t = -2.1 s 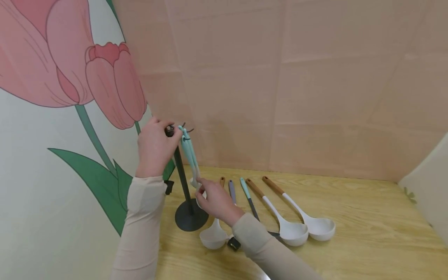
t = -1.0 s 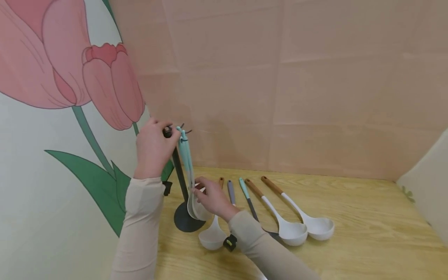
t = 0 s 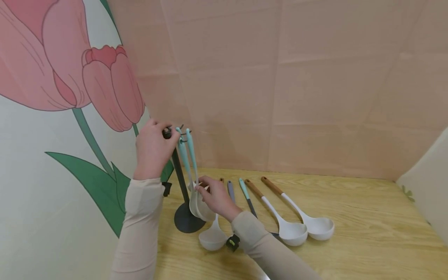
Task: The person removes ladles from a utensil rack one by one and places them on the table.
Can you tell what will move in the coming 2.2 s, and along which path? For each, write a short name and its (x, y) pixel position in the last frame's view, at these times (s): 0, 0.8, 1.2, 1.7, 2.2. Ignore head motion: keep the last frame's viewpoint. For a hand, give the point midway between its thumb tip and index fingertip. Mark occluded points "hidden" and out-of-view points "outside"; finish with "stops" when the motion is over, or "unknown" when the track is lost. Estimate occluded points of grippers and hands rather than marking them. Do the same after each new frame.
white ladle with teal handle: (196, 173) (201, 172) (203, 172) (208, 175) (219, 176)
right hand: (203, 184) (209, 183) (210, 183) (215, 185) (224, 186)

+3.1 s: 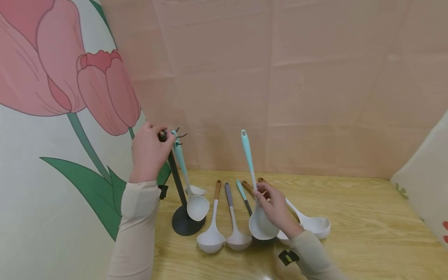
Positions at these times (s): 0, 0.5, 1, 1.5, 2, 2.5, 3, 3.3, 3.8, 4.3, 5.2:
white ladle with teal handle: (254, 182) (279, 186) (304, 183) (323, 174) (321, 182) (316, 188) (322, 199) (322, 204) (319, 208) (320, 209) (321, 212)
right hand: (261, 190) (286, 192) (312, 190) (332, 181) (330, 188) (327, 195) (333, 205) (332, 210) (330, 213) (331, 213) (278, 189)

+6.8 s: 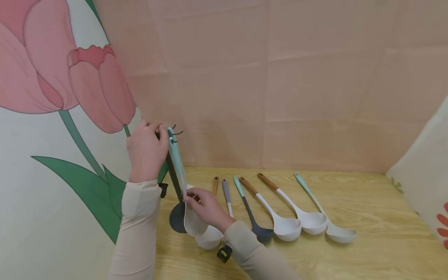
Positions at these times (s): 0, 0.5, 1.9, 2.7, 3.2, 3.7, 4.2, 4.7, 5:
white ladle with teal handle: hidden (183, 187) (189, 193) (200, 194) (208, 195) (217, 194) (229, 192) (240, 191) (249, 191)

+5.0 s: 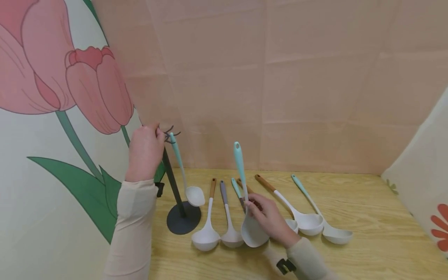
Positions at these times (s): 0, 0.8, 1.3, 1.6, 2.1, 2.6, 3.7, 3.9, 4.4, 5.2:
white ladle with teal handle: (246, 192) (274, 189) (294, 188) (310, 186) (326, 187) (335, 190) (337, 204) stops
right hand: (252, 203) (279, 198) (300, 198) (317, 193) (336, 191) (346, 196) (351, 208) (352, 211) unknown

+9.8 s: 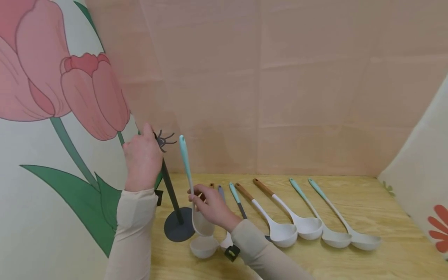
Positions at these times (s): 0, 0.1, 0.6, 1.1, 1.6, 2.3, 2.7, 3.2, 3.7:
white ladle with teal handle: (191, 184) (192, 184) (198, 186) (206, 190) (216, 193) (242, 196) (264, 192) (300, 195) (332, 196)
right hand: (196, 196) (197, 196) (203, 199) (211, 199) (221, 202) (247, 204) (269, 200) (305, 202) (338, 201)

